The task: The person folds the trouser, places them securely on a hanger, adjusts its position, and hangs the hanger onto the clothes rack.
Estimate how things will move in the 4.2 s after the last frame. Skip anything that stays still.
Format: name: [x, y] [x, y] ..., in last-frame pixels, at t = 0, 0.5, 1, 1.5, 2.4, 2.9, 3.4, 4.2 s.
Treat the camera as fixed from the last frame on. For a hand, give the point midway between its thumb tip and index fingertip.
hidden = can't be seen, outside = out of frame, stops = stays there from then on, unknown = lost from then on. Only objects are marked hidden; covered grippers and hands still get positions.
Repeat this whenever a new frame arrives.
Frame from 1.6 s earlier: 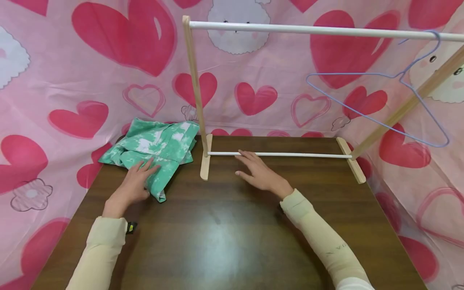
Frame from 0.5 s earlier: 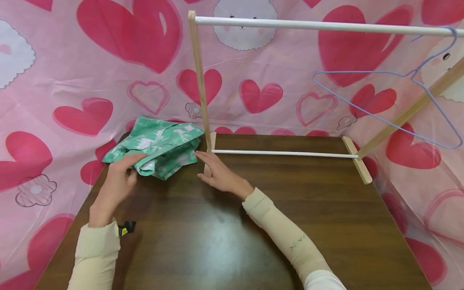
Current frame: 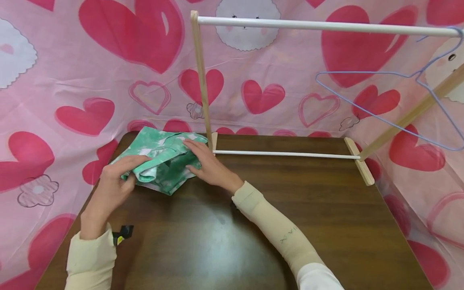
green and white tie-dye trousers: [162, 159] [158, 163] [155, 175] [159, 180] [182, 180] [176, 178] [200, 167] [211, 162]
left hand: [141, 166] [156, 170] [161, 175] [146, 165] [196, 160] [221, 162] [199, 155] [174, 124]
right hand: [182, 156] [165, 169] [160, 171] [173, 163] [223, 161] [231, 149] [249, 141] [267, 134]

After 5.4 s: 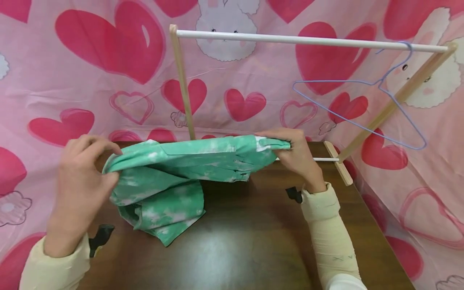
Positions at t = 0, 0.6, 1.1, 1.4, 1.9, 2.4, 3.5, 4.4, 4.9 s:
green and white tie-dye trousers: [187, 176] [197, 188] [201, 196] [205, 198] [205, 192] [215, 181] [208, 207] [220, 210] [218, 213]
left hand: [111, 158] [117, 169] [141, 194] [145, 198] [112, 193] [66, 169] [99, 220] [86, 199] [93, 209]
right hand: [263, 139] [282, 152] [274, 184] [285, 186] [320, 170] [352, 159] [311, 177] [344, 184] [324, 187]

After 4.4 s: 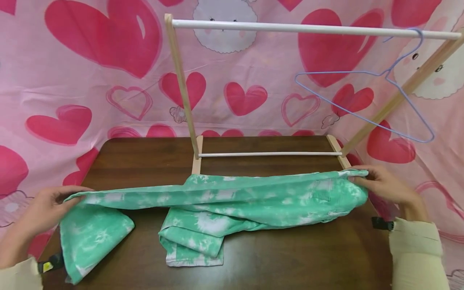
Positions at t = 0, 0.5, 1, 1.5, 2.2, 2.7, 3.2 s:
green and white tie-dye trousers: [221, 208] [219, 211] [219, 210] [222, 208] [227, 203] [229, 205] [229, 200]
left hand: [84, 198] [92, 208] [89, 209] [70, 205] [63, 193] [65, 206] unknown
right hand: [348, 180] [327, 184] [325, 187] [346, 185] [362, 175] [358, 179] [382, 172]

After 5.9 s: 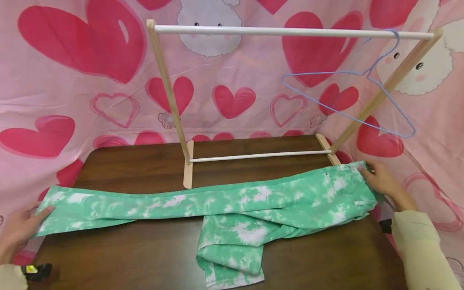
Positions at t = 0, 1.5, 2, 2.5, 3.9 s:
green and white tie-dye trousers: [232, 211] [232, 198] [233, 199] [232, 198] [240, 201]
left hand: [42, 204] [50, 203] [64, 208] [56, 202] [224, 234]

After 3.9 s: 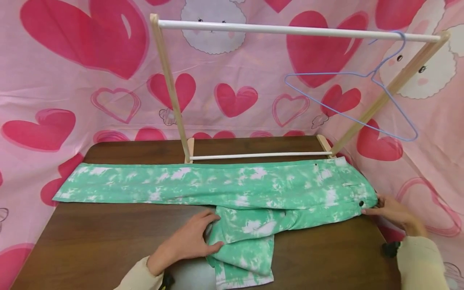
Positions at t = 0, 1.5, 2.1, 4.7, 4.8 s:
green and white tie-dye trousers: [239, 200] [234, 206] [231, 204] stops
left hand: [222, 232] [182, 225] [162, 222] [139, 245] [116, 242]
right hand: [367, 207] [359, 189] [363, 201] [367, 217] [369, 212]

